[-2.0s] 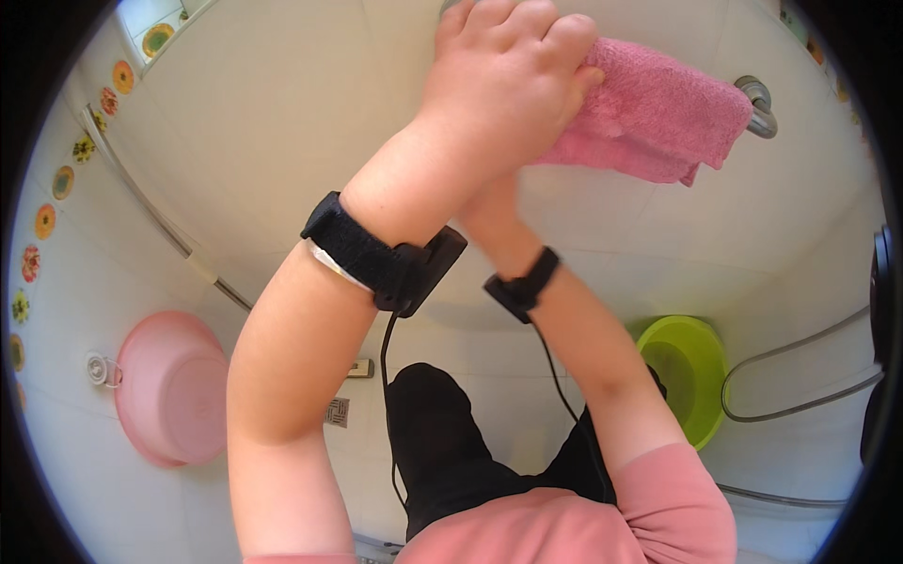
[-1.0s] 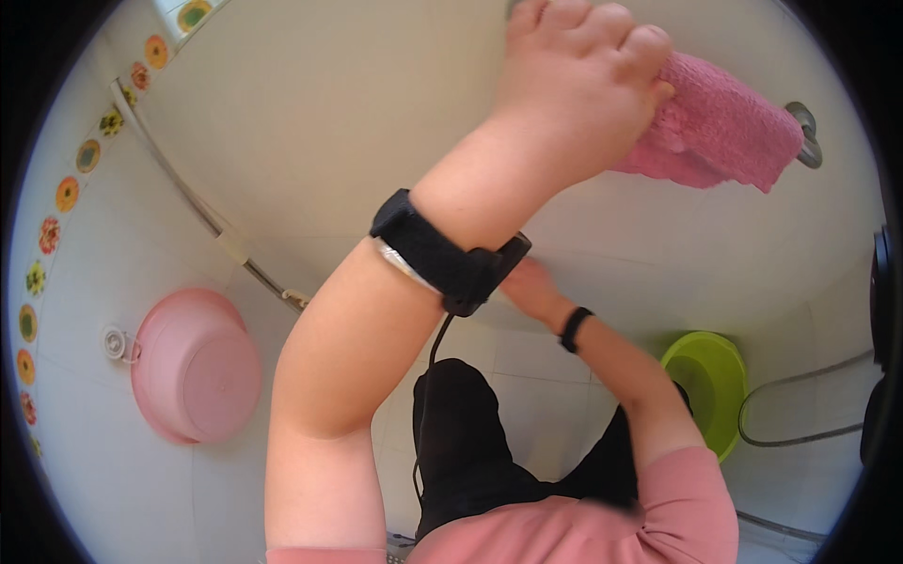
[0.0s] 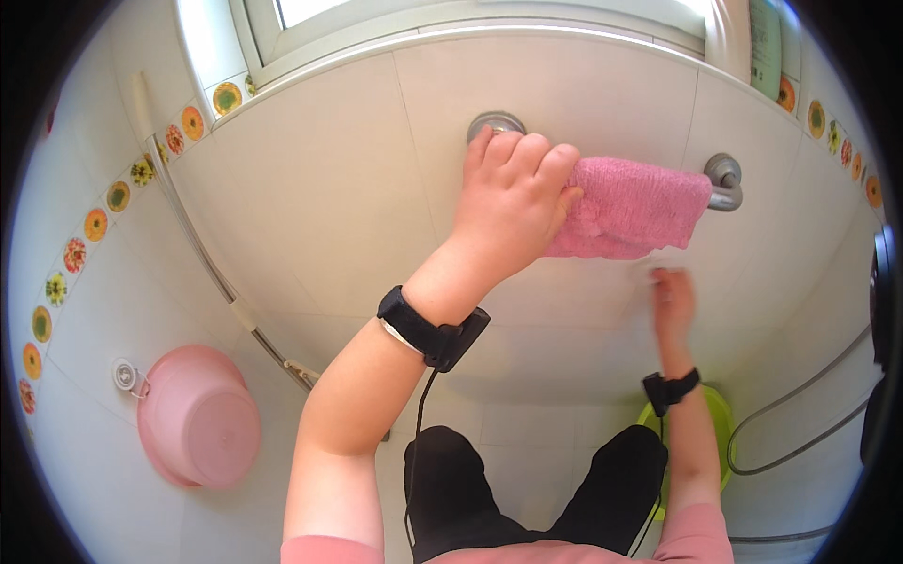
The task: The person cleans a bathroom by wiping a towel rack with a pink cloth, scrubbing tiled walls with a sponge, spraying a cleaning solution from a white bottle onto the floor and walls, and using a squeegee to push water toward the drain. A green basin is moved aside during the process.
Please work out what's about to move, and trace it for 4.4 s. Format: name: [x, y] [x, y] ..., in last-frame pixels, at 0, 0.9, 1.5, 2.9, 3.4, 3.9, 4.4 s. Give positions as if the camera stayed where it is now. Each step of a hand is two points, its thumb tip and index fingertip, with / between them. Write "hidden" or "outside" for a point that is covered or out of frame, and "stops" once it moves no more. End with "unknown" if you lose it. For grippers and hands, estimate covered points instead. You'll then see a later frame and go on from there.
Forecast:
crumpled white wipe: [652, 274] [659, 273] [493, 172] [491, 198] [525, 128] [518, 125] [498, 211]
left hand: [569, 189]/[574, 157] [408, 297]/[399, 252] [450, 397]/[448, 365] [497, 406]/[496, 379] [487, 403]/[487, 378] [509, 421]/[511, 398] [499, 324]/[495, 284]
right hand: [655, 283]/[653, 273] [648, 261]/[658, 244] [493, 177]/[505, 191] [507, 205]/[510, 196] [553, 189]/[543, 155] [551, 202]/[549, 178] [522, 226]/[516, 206]

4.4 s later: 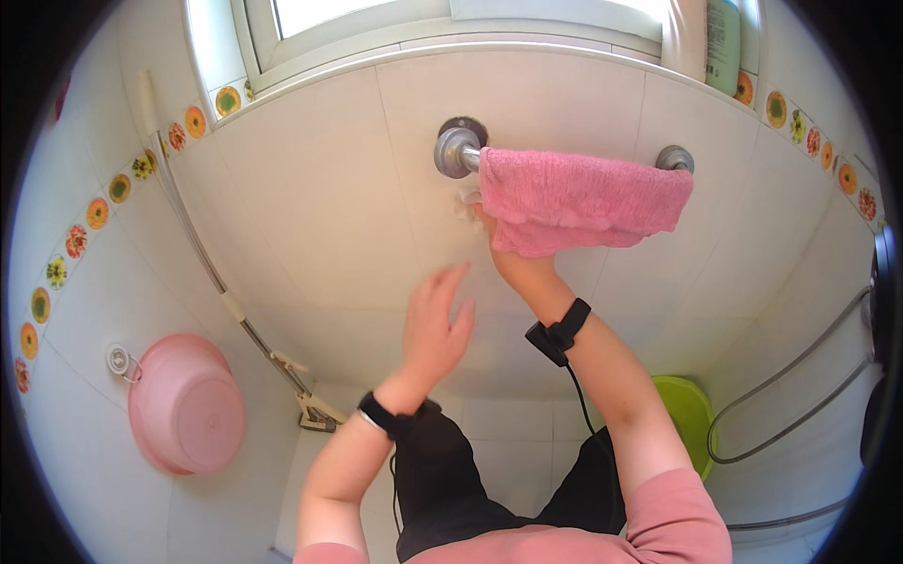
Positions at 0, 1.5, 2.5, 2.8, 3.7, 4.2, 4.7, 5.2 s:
crumpled white wipe: [468, 206] hidden [670, 190] [645, 207] [657, 162] [665, 155] [631, 197] [671, 208]
left hand: [468, 307]/[463, 270] [445, 166]/[455, 131] [539, 171]/[547, 145] [537, 173]/[546, 146] [504, 172]/[505, 144] stops
right hand: [490, 219]/[484, 201] [503, 220]/[512, 187] [682, 210]/[681, 176] [658, 223]/[657, 185] [673, 151]/[644, 154] [683, 147]/[658, 135] [626, 215]/[630, 179] [674, 240]/[678, 202]

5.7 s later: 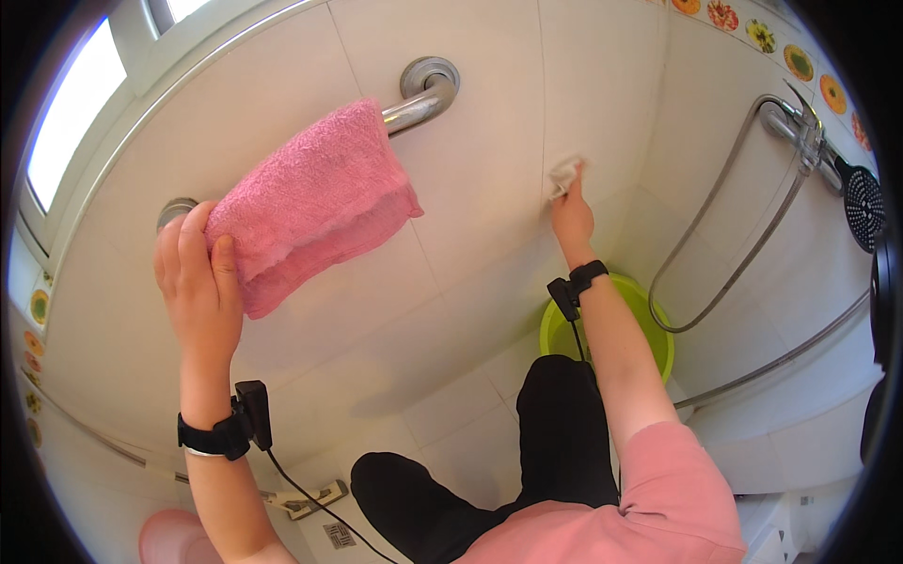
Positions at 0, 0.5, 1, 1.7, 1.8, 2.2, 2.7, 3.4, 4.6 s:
crumpled white wipe: [563, 176] [533, 142] [516, 117] [470, 145] [502, 118] [477, 101] [551, 52] [499, 69] [510, 47]
right hand: [548, 195]/[564, 158] [530, 173]/[546, 133] [523, 135]/[521, 116] [503, 145]/[503, 139] [527, 120]/[529, 115] [516, 97]/[517, 88] [558, 49]/[559, 48] [527, 60]/[529, 56] [513, 54]/[519, 49]

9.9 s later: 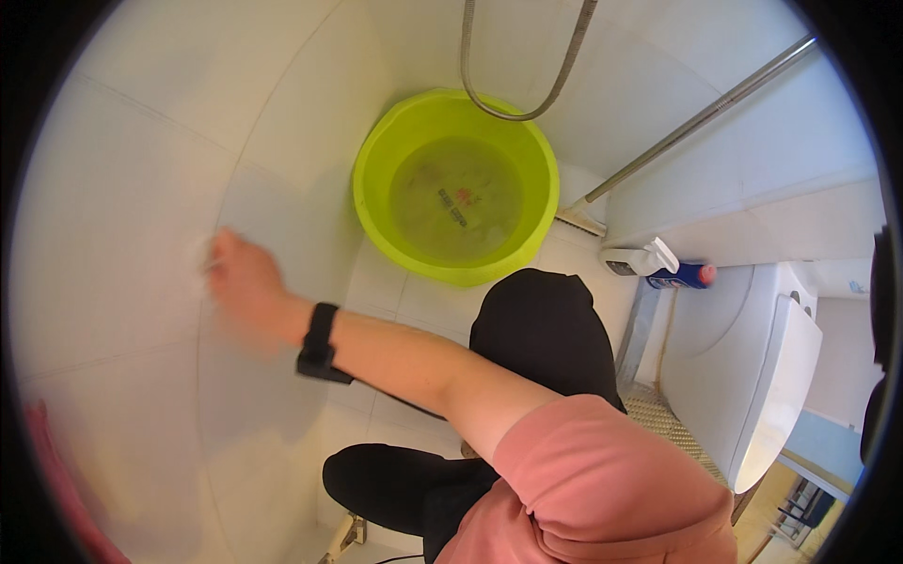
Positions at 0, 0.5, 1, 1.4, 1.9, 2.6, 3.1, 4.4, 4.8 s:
crumpled white wipe: [212, 262] [286, 250] [313, 233] [305, 205] [110, 302] hidden hidden hidden hidden
white spray bottle: [635, 259] [635, 259] [635, 259] [635, 259] [635, 259] [635, 259] [635, 259] [611, 286] [632, 299]
right hand: [236, 260]/[238, 249] [275, 251]/[278, 238] [315, 222]/[312, 215] [304, 193]/[283, 181] [130, 257]/[106, 257] unknown

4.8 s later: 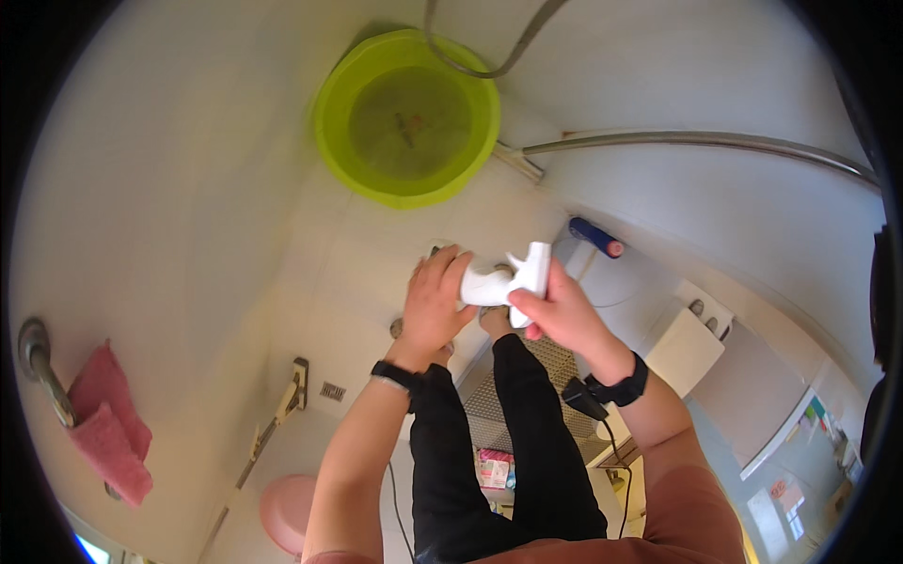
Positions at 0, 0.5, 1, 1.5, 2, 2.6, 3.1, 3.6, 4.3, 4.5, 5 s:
white spray bottle: [483, 281] [507, 255] [541, 225] [539, 231] [535, 245] [531, 245] [526, 265] [513, 279] [514, 280] [530, 265] [578, 246]
left hand: [474, 304]/[467, 250] [469, 310]/[466, 264] [99, 442]/[76, 434] [89, 433]/[89, 424] [88, 432]/[88, 425] [87, 429]/[89, 425] [84, 429]/[87, 423] [85, 431]/[71, 421] [84, 428]/[73, 416] [82, 426]/[82, 414] [93, 420]/[80, 405]
right hand: [512, 295]/[518, 267] [485, 265]/[516, 221] [538, 190]/[562, 183] [536, 200]/[559, 186] [532, 214]/[556, 203] [532, 214]/[558, 202] [523, 240]/[544, 234] [512, 245]/[531, 240] [511, 243]/[531, 238] [527, 236]/[548, 228] [583, 221]/[606, 218]

